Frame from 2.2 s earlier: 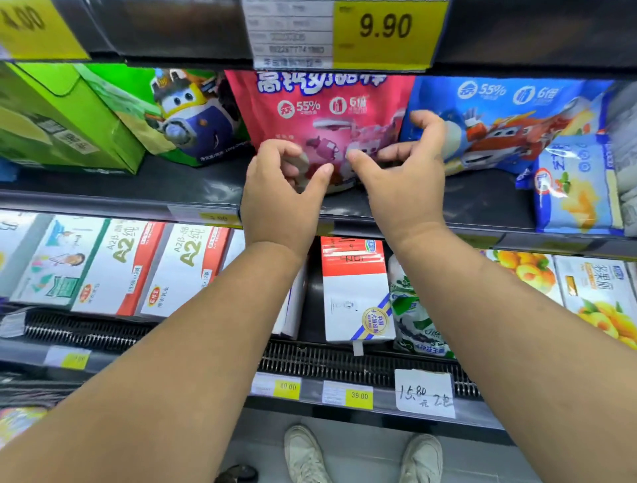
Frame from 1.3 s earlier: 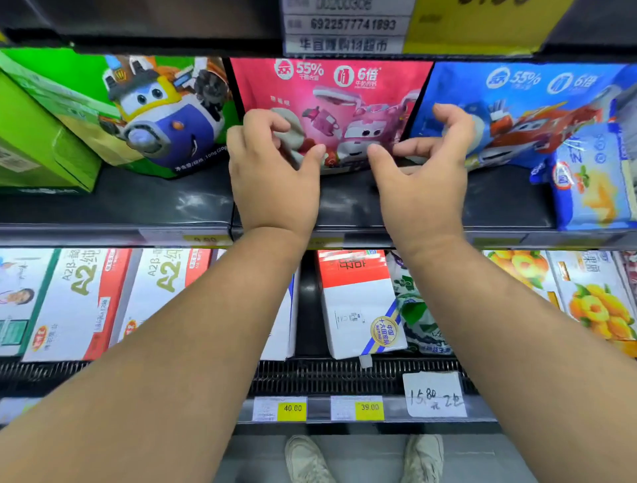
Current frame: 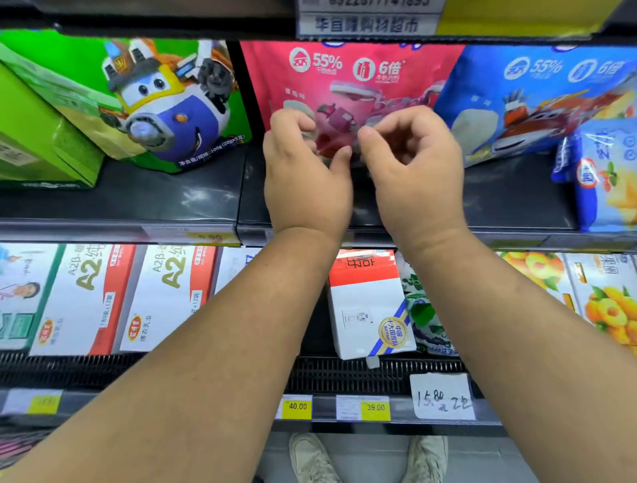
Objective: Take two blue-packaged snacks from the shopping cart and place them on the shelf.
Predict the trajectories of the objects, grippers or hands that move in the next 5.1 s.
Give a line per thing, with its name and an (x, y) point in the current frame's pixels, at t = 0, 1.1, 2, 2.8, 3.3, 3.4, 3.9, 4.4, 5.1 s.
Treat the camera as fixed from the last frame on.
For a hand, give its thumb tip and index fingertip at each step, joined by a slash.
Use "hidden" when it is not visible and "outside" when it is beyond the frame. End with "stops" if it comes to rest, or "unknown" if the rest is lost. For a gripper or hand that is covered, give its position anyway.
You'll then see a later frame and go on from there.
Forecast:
pink cartoon snack pouch: (343, 90) (320, 93) (320, 93) (345, 97) (347, 96) (346, 95) (342, 95) (342, 112) (342, 112)
left hand: (348, 152)/(314, 127) (180, 142)/(124, 128) (195, 129)/(149, 132) (350, 145)/(305, 133) (355, 115)/(302, 118) (355, 117)/(301, 119) (379, 122)/(330, 123) (339, 137)/(300, 146) (249, 147)/(194, 131)
right hand: (365, 133)/(377, 134) (239, 118)/(229, 112) (310, 147)/(308, 146) (458, 143)/(484, 141) (465, 137)/(508, 132) (459, 137)/(502, 129) (497, 99)/(534, 122) (449, 138)/(472, 152) (312, 148)/(319, 133)

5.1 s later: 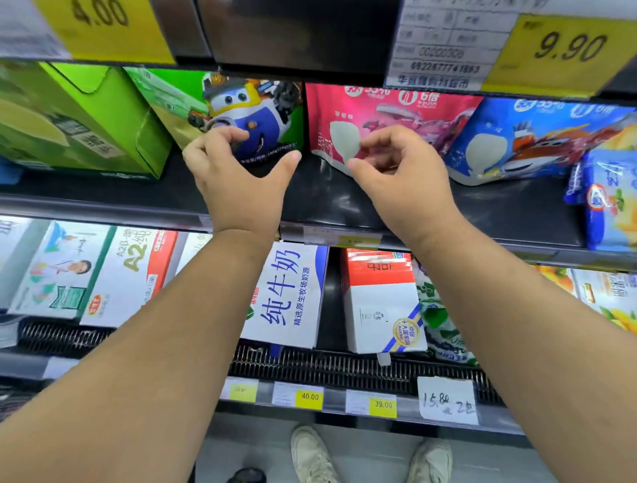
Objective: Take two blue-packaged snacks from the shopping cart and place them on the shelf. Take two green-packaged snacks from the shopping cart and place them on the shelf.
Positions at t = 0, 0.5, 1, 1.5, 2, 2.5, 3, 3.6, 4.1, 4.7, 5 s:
left hand: (297, 154)/(251, 138) (269, 227)/(199, 163) unknown
right hand: (352, 159)/(359, 147) (373, 224)/(390, 179) unknown

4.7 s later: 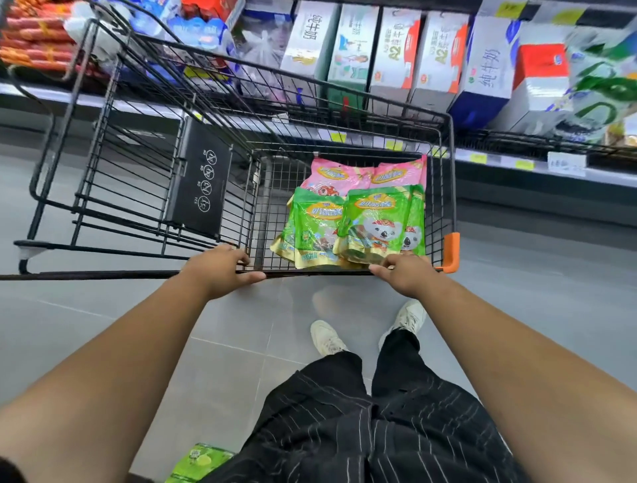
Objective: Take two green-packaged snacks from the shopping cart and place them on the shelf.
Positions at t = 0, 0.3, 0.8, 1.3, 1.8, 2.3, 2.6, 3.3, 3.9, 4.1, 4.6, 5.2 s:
black wire shopping cart: (249, 189) (268, 201) (330, 218) (407, 223) (473, 235) (574, 253) outside outside outside outside outside outside
left hand: (264, 276)/(248, 268) (287, 294)/(268, 291) (373, 325)/(345, 317) (476, 342)/(439, 333) (564, 358)/(527, 351) outside outside outside outside outside outside outside
right hand: (366, 265)/(383, 279) (393, 300)/(406, 306) (487, 341)/(490, 339) (587, 361)/(582, 353) outside outside outside outside outside outside outside outside

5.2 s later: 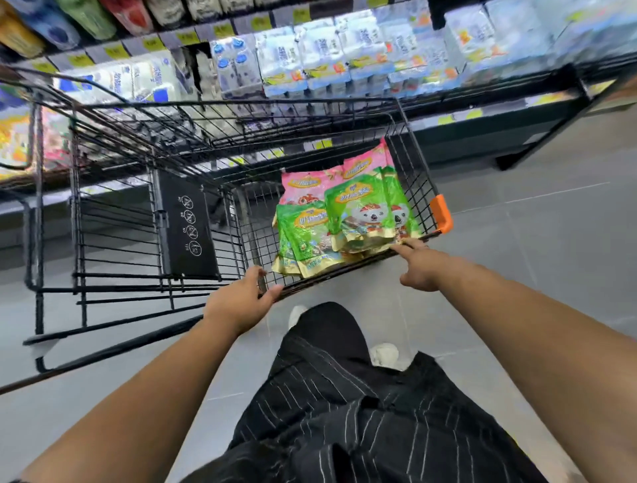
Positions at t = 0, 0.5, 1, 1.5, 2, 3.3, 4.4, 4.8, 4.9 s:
black wire shopping cart: (237, 214) (284, 204) (306, 198) (287, 196) stops
green koala cheese stick pouch: (359, 212) (359, 212) (359, 212) (359, 212) (424, 176) (427, 180) (487, 77) outside outside
green koala cheese stick pouch: (307, 237) (307, 237) (307, 237) (307, 237) (380, 209) (378, 214) (402, 103) outside outside
left hand: (283, 282)/(265, 271) (354, 260)/(335, 257) (396, 245)/(366, 248) (392, 236)/(373, 232) (380, 213)/(353, 216) (391, 215)/(374, 226) (412, 113)/(401, 104) outside outside
right hand: (406, 275)/(394, 241) (470, 232)/(450, 214) (505, 203)/(488, 203) (485, 176)/(476, 180) (439, 179)/(449, 160) (436, 187)/(435, 190) (518, 82)/(488, 85) outside outside

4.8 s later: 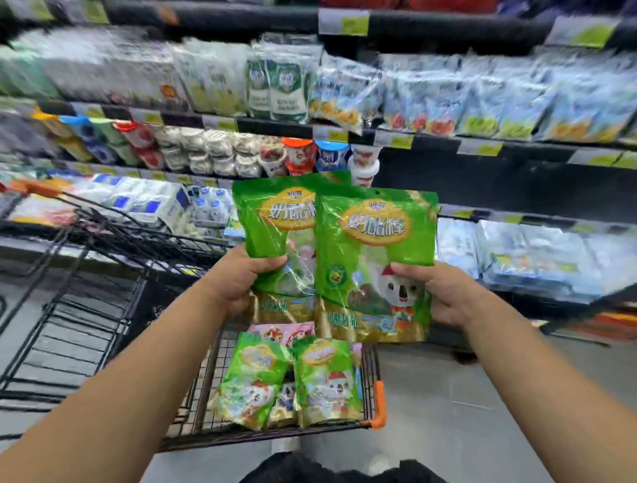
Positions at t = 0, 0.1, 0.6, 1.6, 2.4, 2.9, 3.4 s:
green koala cheese stick pouch: (375, 264) (391, 257) (439, 230) (494, 239) (481, 209) (439, 206) (424, 211)
green koala cheese stick pouch: (284, 249) (292, 238) (326, 209) (408, 225) (409, 210) (385, 208) (378, 214)
left hand: (287, 264)/(290, 250) (297, 255)/(300, 241) (328, 224)/(331, 210) (413, 234)/(408, 226) (410, 219)/(411, 215) (386, 214)/(385, 213) (379, 220)/(379, 217)
right hand: (394, 271)/(386, 266) (409, 263)/(402, 260) (458, 234)/(450, 240) (515, 236)/(503, 247) (495, 215)/(485, 221) (449, 212)/(440, 213) (434, 219)/(431, 214)

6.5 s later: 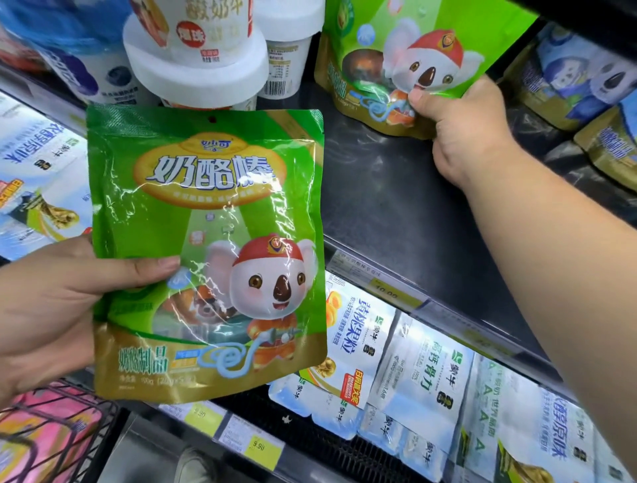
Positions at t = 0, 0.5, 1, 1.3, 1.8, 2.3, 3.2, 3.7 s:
green koala cheese stick pouch: hidden hidden (317, 256) (386, 223) (416, 102) (411, 91) (401, 64) (409, 76)

